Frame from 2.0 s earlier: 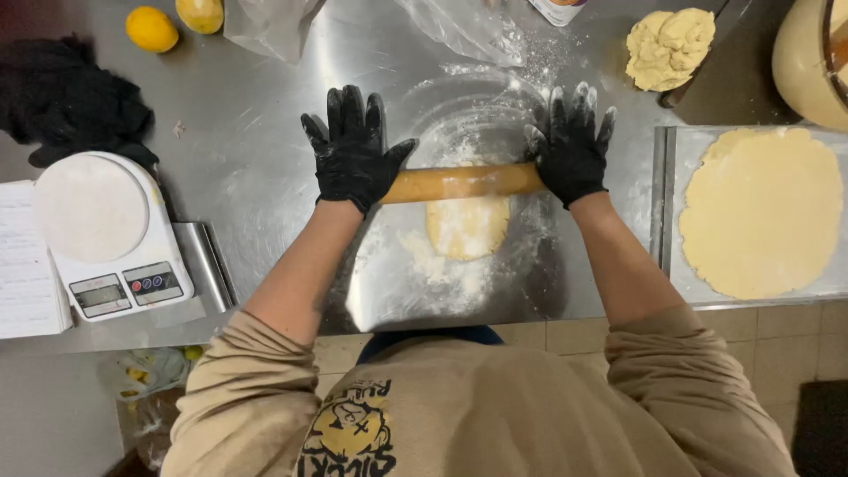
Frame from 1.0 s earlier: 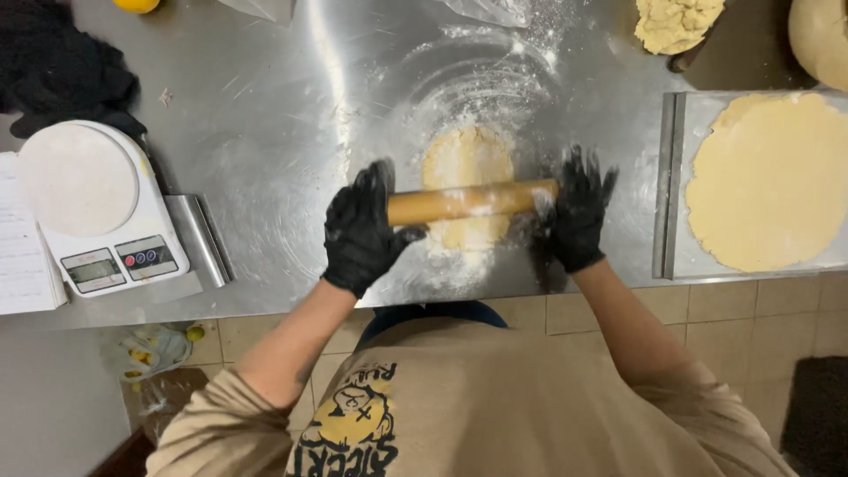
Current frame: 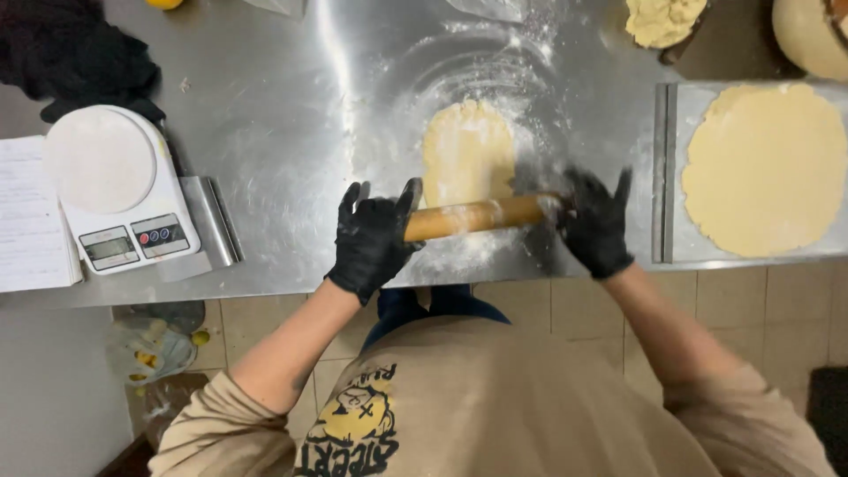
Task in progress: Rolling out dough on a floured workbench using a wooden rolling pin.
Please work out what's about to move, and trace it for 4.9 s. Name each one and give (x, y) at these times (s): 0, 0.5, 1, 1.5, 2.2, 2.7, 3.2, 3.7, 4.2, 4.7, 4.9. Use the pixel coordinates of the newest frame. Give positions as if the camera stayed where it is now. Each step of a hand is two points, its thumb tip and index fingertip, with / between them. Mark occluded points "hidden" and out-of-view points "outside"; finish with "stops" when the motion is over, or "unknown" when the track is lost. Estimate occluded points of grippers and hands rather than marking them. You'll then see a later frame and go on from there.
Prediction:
wooden rolling pin: (477, 216) (451, 268) (458, 254) (447, 188) (443, 172) (445, 207) (444, 147) (455, 218) (465, 224) (440, 172) (429, 177)
flattened yellow dough: (468, 164) (468, 173) (443, 177) stops
left hand: (420, 243)/(410, 187) (394, 312)/(395, 260) (390, 282)/(399, 244) (393, 170)/(350, 117) (398, 178)/(352, 118) (402, 230)/(362, 178) (388, 106)/(343, 68) (417, 246)/(385, 193) (408, 250)/(396, 203) (408, 236)/(386, 221) (399, 227)/(367, 207)
right hand: (545, 213)/(558, 185) (491, 124)/(488, 113) (550, 217)/(548, 205) (524, 151)/(534, 108) (523, 160)/(535, 127) (514, 214)/(531, 182) (506, 88)/(534, 53) (516, 225)/(543, 188) (520, 239)/(545, 195) (500, 117)/(480, 96) (456, 97)/(443, 78)

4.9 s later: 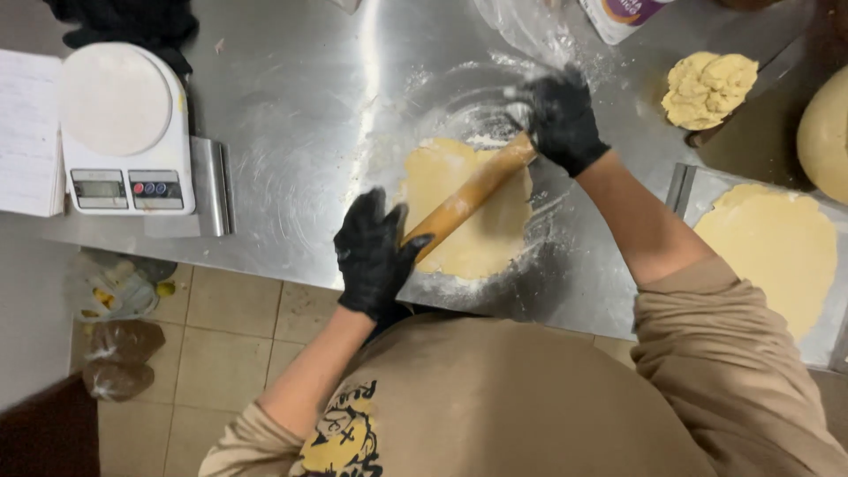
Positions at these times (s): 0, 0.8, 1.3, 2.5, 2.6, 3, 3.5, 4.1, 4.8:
wooden rolling pin: (466, 200) (509, 239) (479, 179) (472, 186) (469, 206) (464, 221) (438, 250) (421, 210) (480, 249)
left hand: (426, 244)/(398, 216) (468, 282)/(490, 252) (413, 211)/(408, 162) (432, 144)/(434, 84) (424, 181)/(421, 118) (392, 212)/(407, 169) (368, 261)/(357, 218) (351, 212)/(324, 160) (414, 223)/(438, 189)
right hand: (512, 128)/(505, 106) (570, 220)/(575, 179) (559, 188)/(555, 160) (553, 216)/(575, 189) (529, 246)/(560, 219) (525, 277)/(546, 248) (514, 237)/(521, 204) (476, 181)/(502, 133) (531, 302)/(548, 279)

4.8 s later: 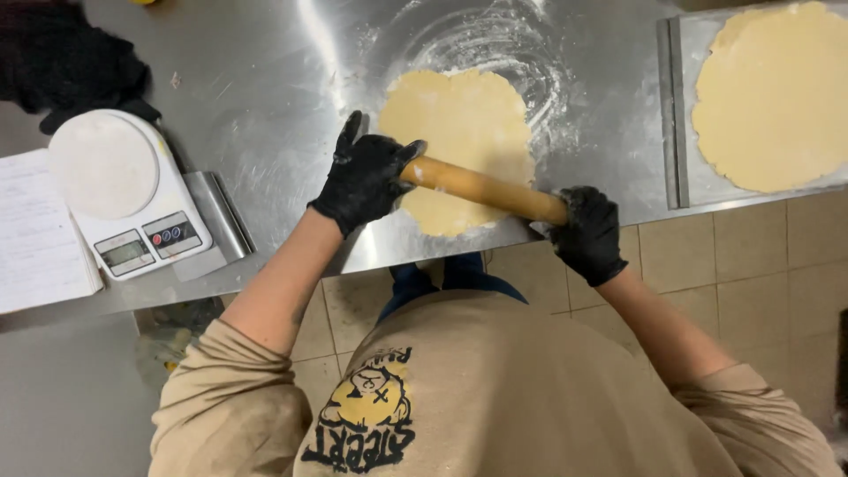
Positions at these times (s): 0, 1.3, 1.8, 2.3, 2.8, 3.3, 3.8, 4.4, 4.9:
wooden rolling pin: (478, 188) (496, 208) (504, 194) (506, 165) (511, 145) (502, 110) (523, 111) (477, 99) (520, 122)
left hand: (407, 185)/(417, 143) (513, 173)/(526, 133) (531, 199)/(549, 131) (524, 126)/(541, 64) (514, 150)/(518, 67) (500, 78)/(480, 4) (465, 153)/(461, 95) (432, 140)/(391, 102) (525, 203)/(491, 143)
right hand: (548, 223)/(556, 195) (503, 303)/(541, 261) (546, 264)/(560, 233) (545, 229)/(592, 185) (574, 191)/(584, 152) (586, 97)/(605, 57) (585, 112)/(574, 73) (470, 18)/(454, 2) (550, 66)/(548, 16)

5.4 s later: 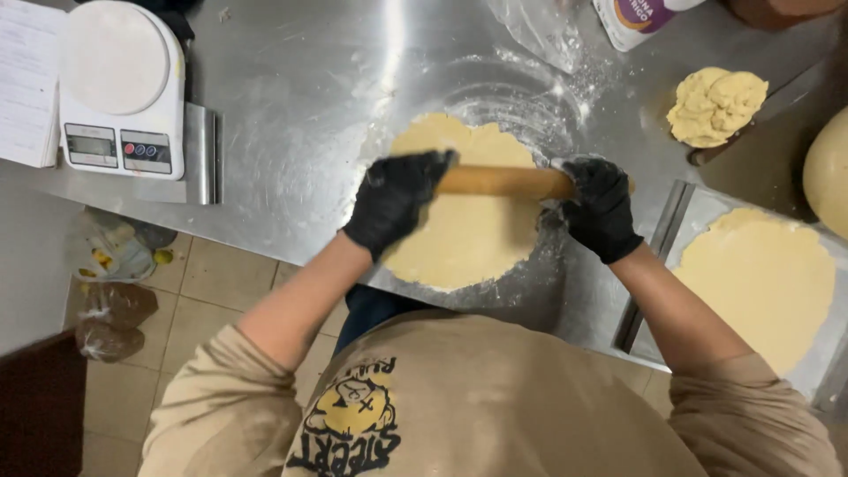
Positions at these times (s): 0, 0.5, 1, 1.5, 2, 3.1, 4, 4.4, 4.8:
wooden rolling pin: (498, 182) (486, 150) (452, 191) (426, 244) (388, 260) (403, 308) (355, 294) (375, 314) (332, 245)
left hand: (427, 189)/(452, 153) (437, 107)/(431, 67) (420, 144)/(423, 88) (424, 197)/(436, 143) (349, 235)/(373, 204) (355, 355)/(348, 321) (324, 341)/(294, 299) (331, 355)/(329, 316) (270, 269)/(244, 237)
right hand: (555, 207)/(554, 173) (554, 150)/(568, 126) (508, 225)/(519, 193) (488, 271)/(506, 247) (396, 337)/(429, 308) (459, 292)/(433, 264) (379, 276)/(387, 224) (430, 289)/(413, 269) (382, 203)/(371, 173)

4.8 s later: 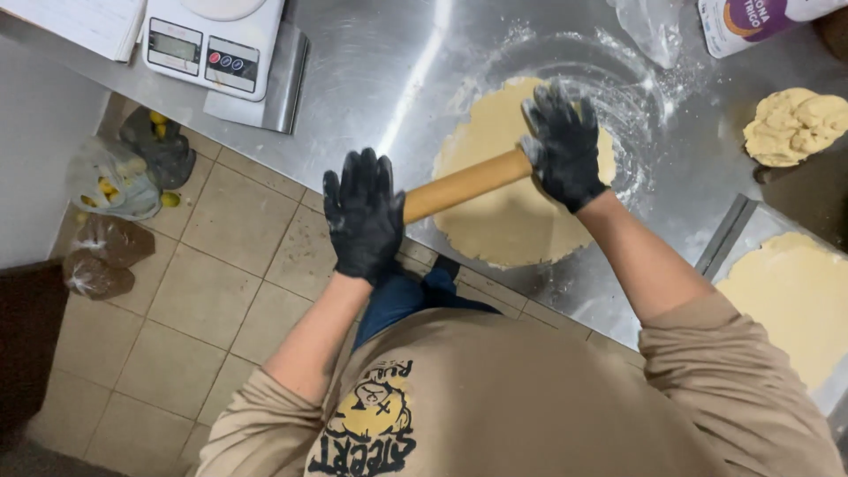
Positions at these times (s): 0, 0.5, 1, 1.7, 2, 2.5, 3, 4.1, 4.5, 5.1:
wooden rolling pin: (468, 183) (481, 192) (597, 212) (589, 272) (589, 289) (613, 227) (648, 200) (590, 184) (587, 211) (603, 233)
left hand: (400, 197)/(383, 157) (434, 231)/(415, 177) (519, 223)/(549, 183) (541, 286)/(572, 248) (523, 265)/(575, 249) (607, 203)/(646, 156) (719, 151)/(744, 99) (538, 193)/(526, 133) (536, 276)/(546, 223) (533, 229)/(573, 201)
right hand: (524, 147)/(523, 112) (521, 179)/(540, 129) (653, 243)/(657, 209) (633, 294)/(670, 266) (652, 322)/(668, 305) (627, 303)/(662, 286) (652, 260)/(701, 244) (627, 128)/(642, 78) (626, 212)/(663, 171) (660, 258)/(668, 228)

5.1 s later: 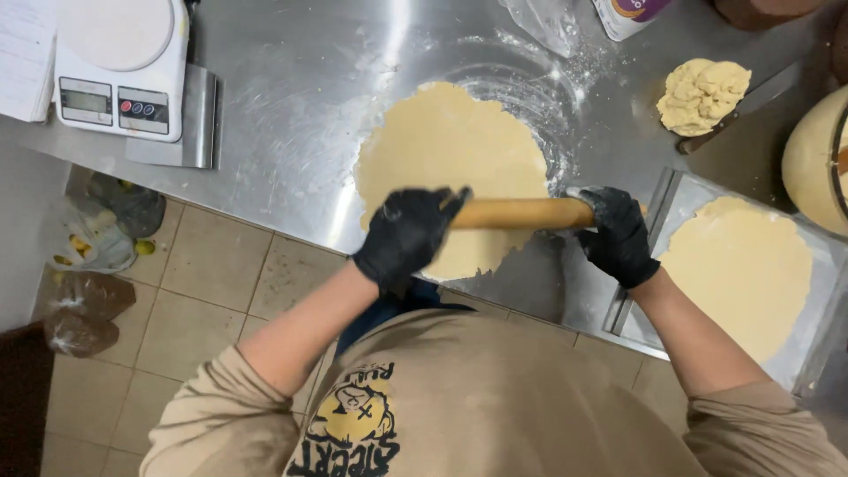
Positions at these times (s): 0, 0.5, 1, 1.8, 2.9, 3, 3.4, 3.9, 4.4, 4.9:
wooden rolling pin: (509, 213) (508, 141) (504, 144) (482, 162) (495, 165) (499, 165) (514, 148) (504, 156) (508, 149) (535, 138)
left hand: (440, 219)/(466, 188) (513, 73)/(520, 59) (509, 102)/(530, 56) (452, 128)/(461, 100) (505, 106)/(496, 91) (503, 114)/(496, 96) (524, 77)/(511, 64) (479, 104)/(505, 62) (491, 95)/(492, 96) (569, 32)/(582, 4)
right hand: (575, 229)/(571, 199) (541, 210)/(561, 190) (525, 210)/(556, 179) (503, 219)/(526, 192) (513, 215)/(546, 187) (516, 214)/(549, 186) (523, 202)/(556, 174) (484, 217)/(537, 182) (510, 202)/(554, 172) (537, 190)/(558, 170)

